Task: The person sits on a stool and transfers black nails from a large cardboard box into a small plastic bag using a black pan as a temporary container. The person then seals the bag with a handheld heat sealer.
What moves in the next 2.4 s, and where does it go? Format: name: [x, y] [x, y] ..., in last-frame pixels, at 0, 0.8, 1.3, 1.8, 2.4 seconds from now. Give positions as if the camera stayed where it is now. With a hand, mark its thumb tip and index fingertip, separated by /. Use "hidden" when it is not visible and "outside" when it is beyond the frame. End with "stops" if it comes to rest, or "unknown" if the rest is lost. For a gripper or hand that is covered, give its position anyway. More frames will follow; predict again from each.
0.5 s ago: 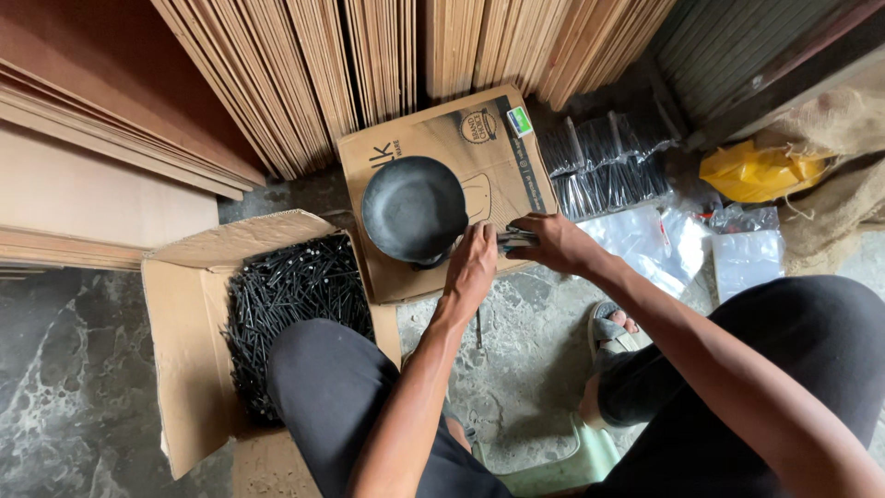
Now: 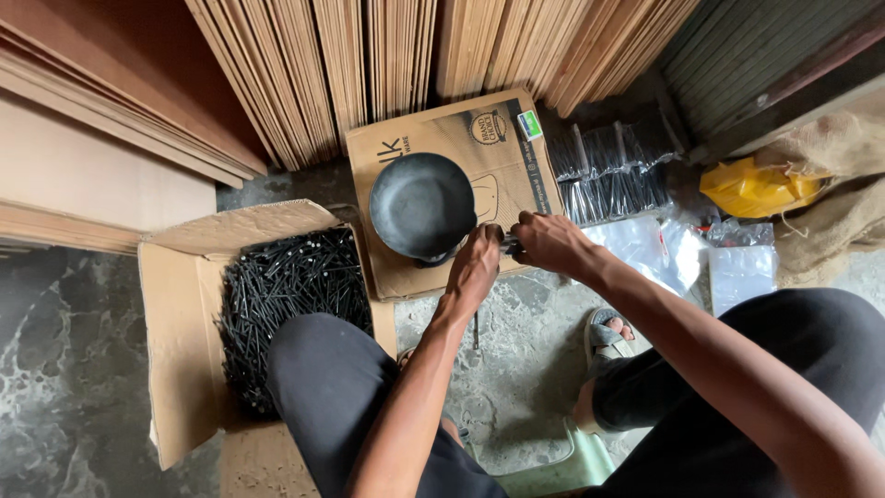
metal stapler-like sealer with blue trim: [514, 242] [513, 248] [511, 245] [542, 223] [520, 215]
right hand: [523, 257]/[526, 243] [516, 256]/[520, 248] [511, 254]/[524, 249] [528, 237]/[527, 210] [512, 236]/[511, 227]

